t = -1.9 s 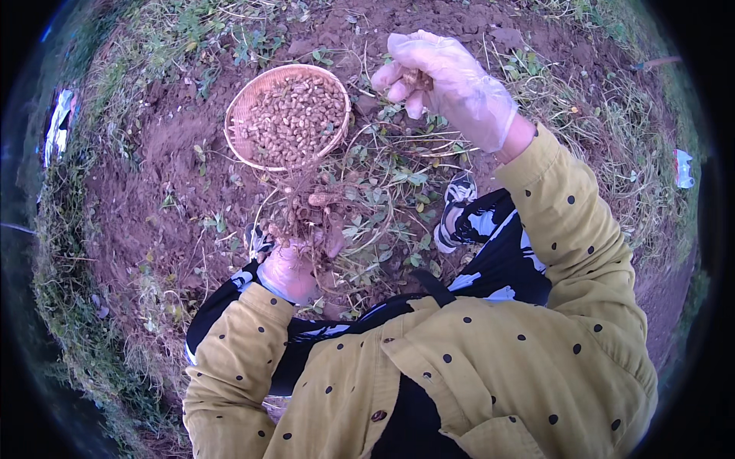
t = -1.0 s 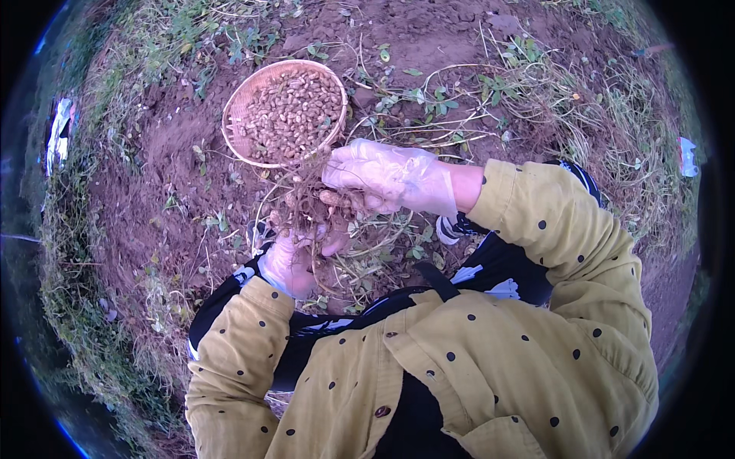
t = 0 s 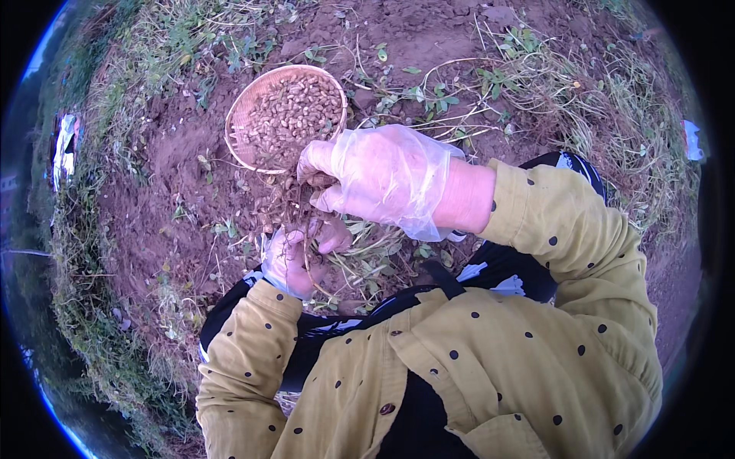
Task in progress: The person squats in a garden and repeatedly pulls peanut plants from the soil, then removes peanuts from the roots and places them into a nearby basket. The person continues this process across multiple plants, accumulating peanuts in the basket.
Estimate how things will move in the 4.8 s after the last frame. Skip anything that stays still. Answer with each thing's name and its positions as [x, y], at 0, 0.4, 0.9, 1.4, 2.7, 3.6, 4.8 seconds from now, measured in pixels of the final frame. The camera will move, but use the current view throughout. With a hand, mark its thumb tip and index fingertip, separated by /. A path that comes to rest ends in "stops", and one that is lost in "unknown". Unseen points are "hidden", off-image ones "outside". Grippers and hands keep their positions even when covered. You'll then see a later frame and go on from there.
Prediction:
peanut plant with roots and pale stems: [299, 209] [303, 216] [283, 207] [294, 202] [306, 205] [318, 195] [315, 193]
handful of peanut pods: [322, 180] [336, 158] [340, 174] hidden [357, 164] [356, 211] hidden
left hand: [312, 248]/[322, 217] [300, 224]/[322, 220] [285, 212]/[300, 201] [304, 218]/[316, 201] [328, 204]/[314, 183] [318, 214]/[304, 196] [300, 204]/[312, 182]
right hand: [331, 196]/[325, 176] [327, 147]/[334, 173] [320, 196]/[325, 188] [329, 202]/[333, 184] [321, 203]/[337, 188] [326, 199]/[341, 209] [338, 204]/[336, 180]

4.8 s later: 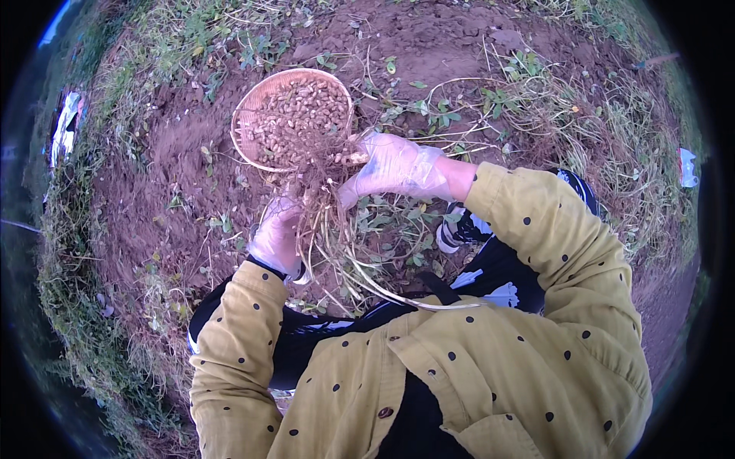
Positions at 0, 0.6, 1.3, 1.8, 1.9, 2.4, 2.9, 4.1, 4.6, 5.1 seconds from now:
peanut plant with roots and pale stems: [319, 189] [310, 185] [314, 182] [312, 182] [302, 187] [304, 181] [314, 182] [291, 189] [277, 200] [315, 184]
left hand: [304, 198]/[316, 180] [311, 189]/[316, 174] [299, 190]/[307, 171] [299, 187]/[307, 173] [292, 183]/[300, 173] [302, 187]/[307, 179] [320, 188]/[322, 184] [287, 199]/[280, 176] [273, 216]/[269, 176] [306, 204]/[308, 176]
right hand: [343, 200]/[341, 178] [344, 193]/[347, 181] [353, 166]/[345, 132] [322, 212]/[348, 206] [326, 222]/[344, 210] [319, 220]/[335, 192] [326, 212]/[342, 201] [327, 96]/[337, 104] [306, 132]/[295, 112] [349, 177]/[347, 159]

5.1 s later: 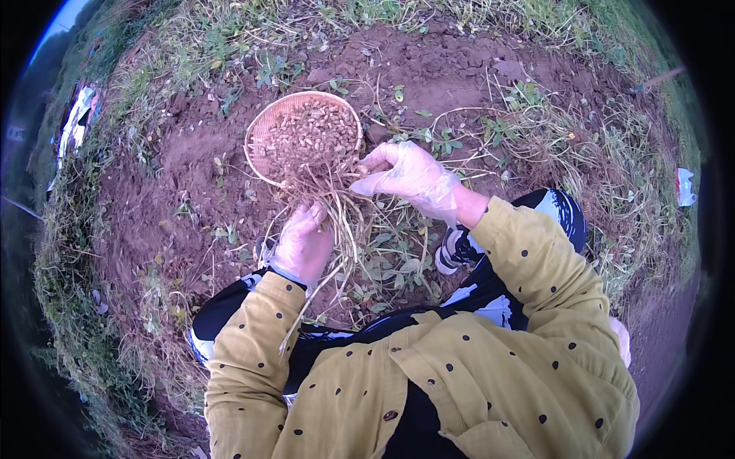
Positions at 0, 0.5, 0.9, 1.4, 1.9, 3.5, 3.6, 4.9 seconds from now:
peanut plant with roots and pale stems: [330, 195] [329, 182] [329, 191] [453, 99] hidden hidden hidden hidden
left hand: [320, 212]/[323, 188] [331, 209]/[323, 191] [323, 205]/[310, 187] [264, 222]/[258, 200] [242, 333]/[238, 331] [212, 353]/[213, 353] [207, 353]/[206, 351] [273, 302]/[268, 302]
right hand: [361, 190]/[360, 175] [361, 203]/[363, 166] [355, 224]/[356, 196] [508, 97]/[496, 70] [546, 101]/[552, 88] [447, 161]/[448, 159] [448, 164]/[449, 162] [416, 197]/[419, 195]

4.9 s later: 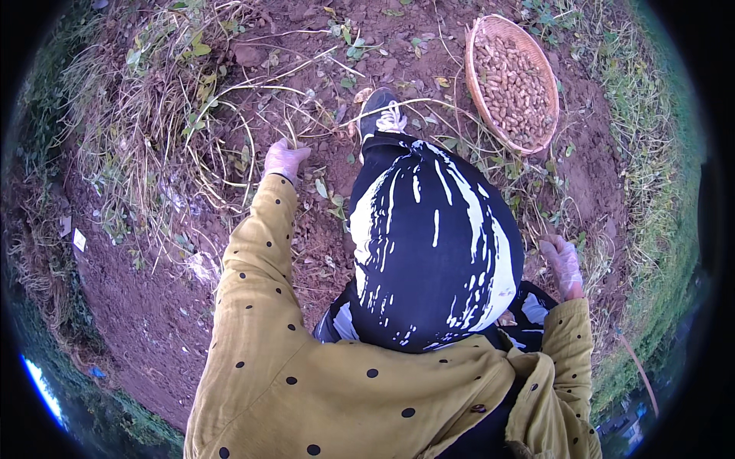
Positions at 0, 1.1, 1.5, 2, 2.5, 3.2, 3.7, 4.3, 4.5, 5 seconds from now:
few loose peanut pods: hidden hidden hidden hidden hidden hidden [304, 189] [333, 184] [335, 174] [344, 130]
left hand: [307, 150]/[300, 144] [292, 197]/[290, 193] [293, 179]/[281, 169] [289, 181]/[282, 178] [284, 200]/[280, 193] [299, 164]/[296, 168] [297, 169]/[294, 174] [343, 179]/[339, 181] [345, 124]/[342, 132] [338, 119]/[333, 120]
right hand: [543, 244]/[541, 242] [523, 242]/[520, 237] [526, 246]/[523, 242] [518, 241]/[516, 239] [515, 243]/[511, 240] [519, 240]/[514, 239] [513, 237]/[509, 235] [508, 240]/[503, 237] [506, 243]/[504, 240] [505, 237]/[503, 235]

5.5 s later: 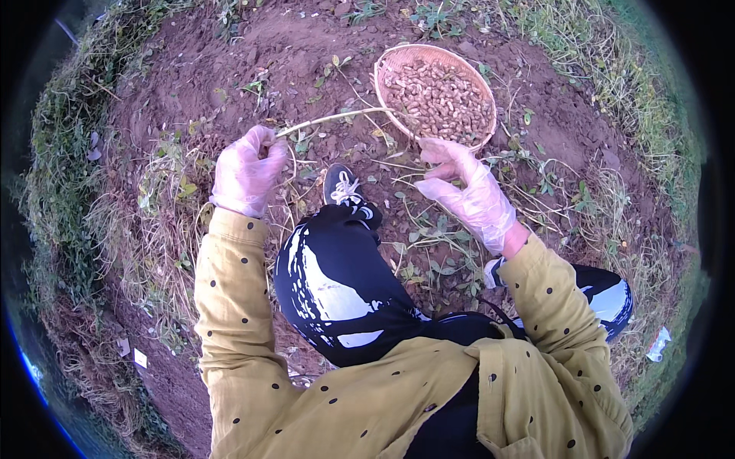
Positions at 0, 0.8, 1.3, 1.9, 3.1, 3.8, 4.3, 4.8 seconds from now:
long thin peanut stem: [373, 110] [612, 163] [572, 159] [489, 175] stops
few loose peanut pods: [264, 149] [645, 176] [431, 58] [440, 78] hidden hidden hidden hidden
left hand: [280, 140]/[276, 143] [652, 187]/[640, 188] [438, 25]/[439, 45] [460, 60]/[434, 54] [460, 109]/[452, 103] [294, 133]/[290, 130] [313, 169]/[310, 159] [296, 162]/[296, 158]
right hand: [423, 189]/[428, 146] [631, 195]/[630, 177] [670, 218]/[661, 204] [601, 168]/[597, 162] [597, 190]/[600, 171] [556, 175]/[553, 163] [543, 167]/[539, 157] [541, 165]/[536, 155]

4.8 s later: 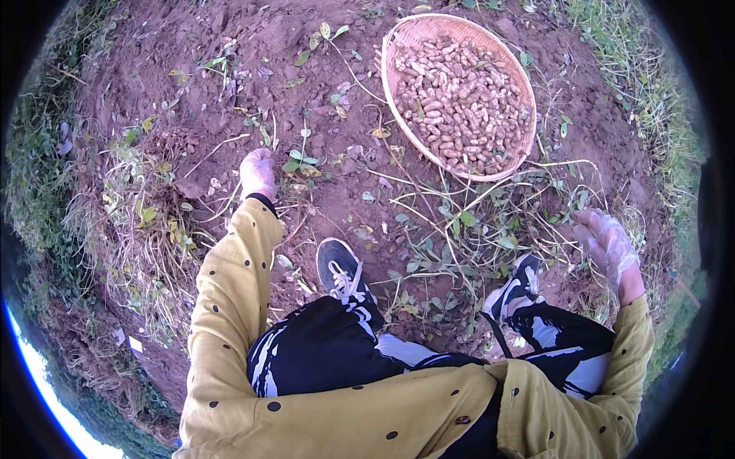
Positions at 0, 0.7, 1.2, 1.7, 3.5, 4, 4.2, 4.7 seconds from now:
peanut plant with dense pod cluster: [158, 212] [158, 212] [158, 212] [158, 212] [185, 215] [313, 189] [337, 188] [333, 178]
small clump of peanut pods: hidden hidden [265, 174] [402, 216] hidden [432, 235] [438, 237] hidden
left hand: [273, 159]/[274, 155] [299, 175]/[294, 165] [273, 178]/[271, 173] [397, 226]/[400, 221] [196, 226]/[194, 225] [307, 226]/[306, 223] [322, 217]/[314, 198] [325, 209]/[326, 143]
right hand: [583, 234]/[580, 215] [581, 232]/[577, 216] [578, 237]/[575, 220] [411, 237]/[404, 194] [464, 194]/[462, 187] [424, 217]/[420, 214] [426, 221]/[423, 218] [413, 238]/[410, 236]

